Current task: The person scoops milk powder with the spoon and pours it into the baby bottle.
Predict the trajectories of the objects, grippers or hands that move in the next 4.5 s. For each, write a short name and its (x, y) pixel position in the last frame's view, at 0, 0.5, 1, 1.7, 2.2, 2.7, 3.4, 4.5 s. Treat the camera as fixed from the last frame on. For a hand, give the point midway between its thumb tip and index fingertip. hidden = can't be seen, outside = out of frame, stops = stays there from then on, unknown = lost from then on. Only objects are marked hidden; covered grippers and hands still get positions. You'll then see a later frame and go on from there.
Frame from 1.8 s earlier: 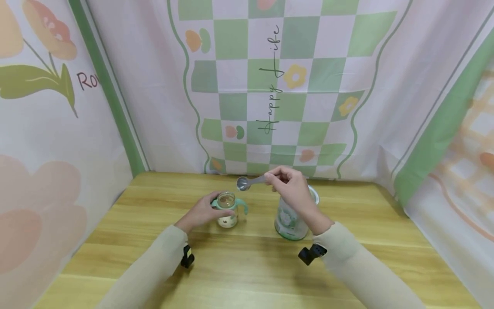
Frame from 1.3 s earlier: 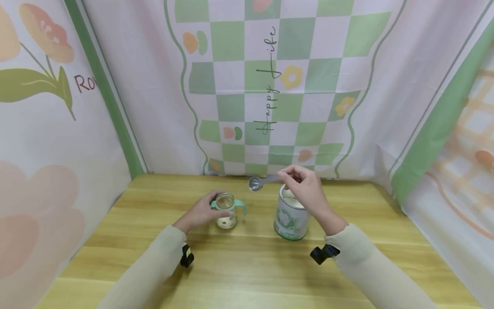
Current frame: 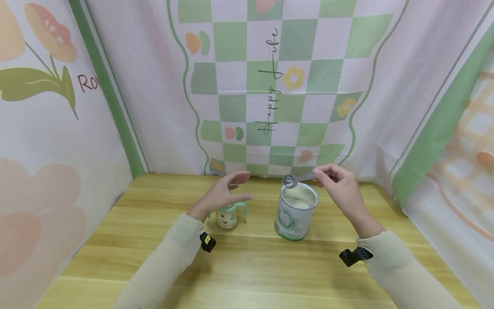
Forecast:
metal measuring spoon: (299, 179) (304, 185) (305, 192) (304, 196) (303, 198) (300, 200) (296, 202) (300, 193)
left hand: (261, 185) (281, 192) (294, 198) (304, 197) (306, 195) (311, 198) stops
right hand: (324, 173) (327, 178) (325, 185) (319, 191) (316, 192) (312, 197) (306, 198) (324, 186)

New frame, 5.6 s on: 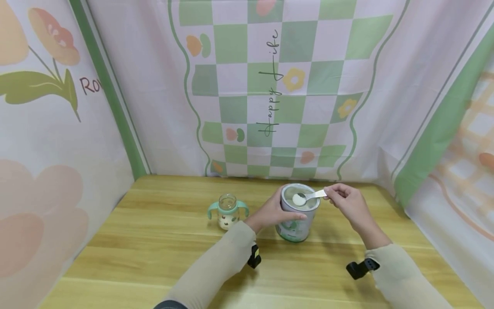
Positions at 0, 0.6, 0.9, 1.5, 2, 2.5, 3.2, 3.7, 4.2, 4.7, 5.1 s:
metal measuring spoon: (309, 197) (309, 195) (309, 193) (309, 191) (308, 190) (301, 188) (283, 185) (269, 184) (254, 184) (243, 187) (239, 189)
left hand: (310, 199) (309, 199) (308, 198) (310, 198) (302, 195) (296, 193) (281, 189) (266, 187) (250, 192) (243, 199) (243, 201)
right hand: (335, 190) (334, 187) (335, 186) (335, 184) (334, 182) (327, 180) (309, 177) (294, 176) (280, 176) (267, 178) (261, 179)

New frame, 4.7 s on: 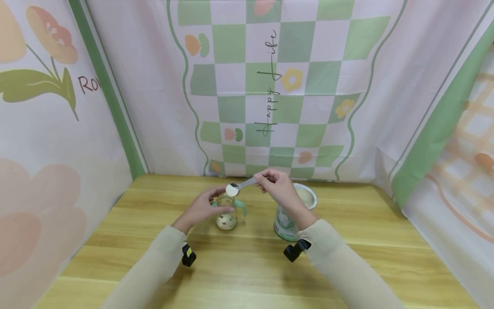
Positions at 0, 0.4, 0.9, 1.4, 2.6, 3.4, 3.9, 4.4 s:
metal measuring spoon: (241, 186) (237, 188) (233, 191) (232, 195) (233, 202) (234, 201) (235, 193) (239, 188)
right hand: (265, 177) (259, 179) (254, 185) (248, 193) (250, 209) (251, 204) (254, 192) (260, 184)

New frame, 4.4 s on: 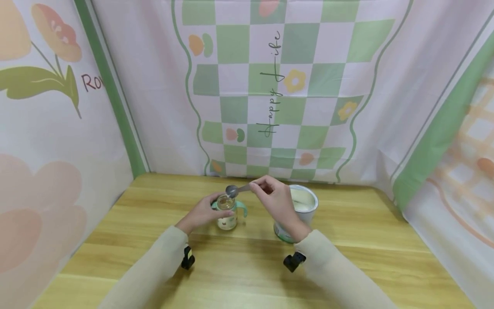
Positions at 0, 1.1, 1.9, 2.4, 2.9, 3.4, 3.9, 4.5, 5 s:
metal measuring spoon: (240, 189) (267, 185) (292, 184) (304, 190) (304, 197) (304, 198) (305, 199) (306, 202) (304, 205)
left hand: (242, 202) (243, 200) (258, 189) (274, 190) (286, 198) (295, 201) (303, 198) (307, 201) (307, 202)
right hand: (261, 185) (291, 180) (318, 178) (330, 183) (329, 189) (325, 191) (324, 192) (319, 197) (316, 204)

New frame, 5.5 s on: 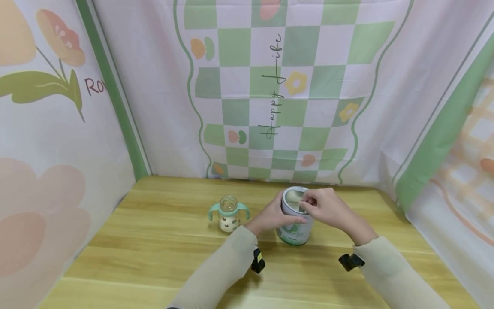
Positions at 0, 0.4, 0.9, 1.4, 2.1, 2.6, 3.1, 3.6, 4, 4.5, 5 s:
metal measuring spoon: (302, 209) (303, 204) (304, 201) (306, 198) (311, 197) (315, 199) (314, 198) (312, 195) (311, 194) (307, 192) (296, 189)
left hand: (310, 204) (310, 204) (310, 203) (310, 204) (310, 204) (310, 204) (310, 204) (310, 204) (312, 203) (300, 199) (292, 196)
right hand: (311, 205) (318, 196) (325, 192) (328, 192) (338, 191) (341, 192) (340, 190) (338, 187) (338, 186) (333, 183) (322, 180)

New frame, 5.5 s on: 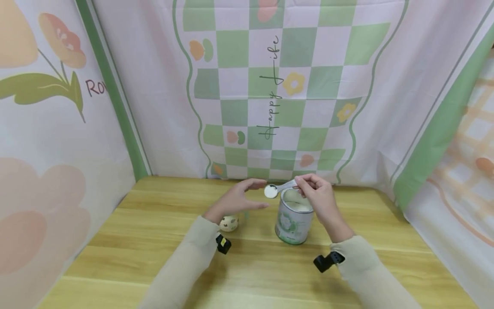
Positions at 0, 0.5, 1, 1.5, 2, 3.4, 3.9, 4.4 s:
metal measuring spoon: (280, 188) (264, 188) (250, 189) (241, 190) (235, 197) (234, 205) stops
left hand: (278, 193) (259, 192) (248, 199) (242, 204) stops
right hand: (306, 180) (289, 180) (274, 184) (264, 186) (254, 194) (251, 211) stops

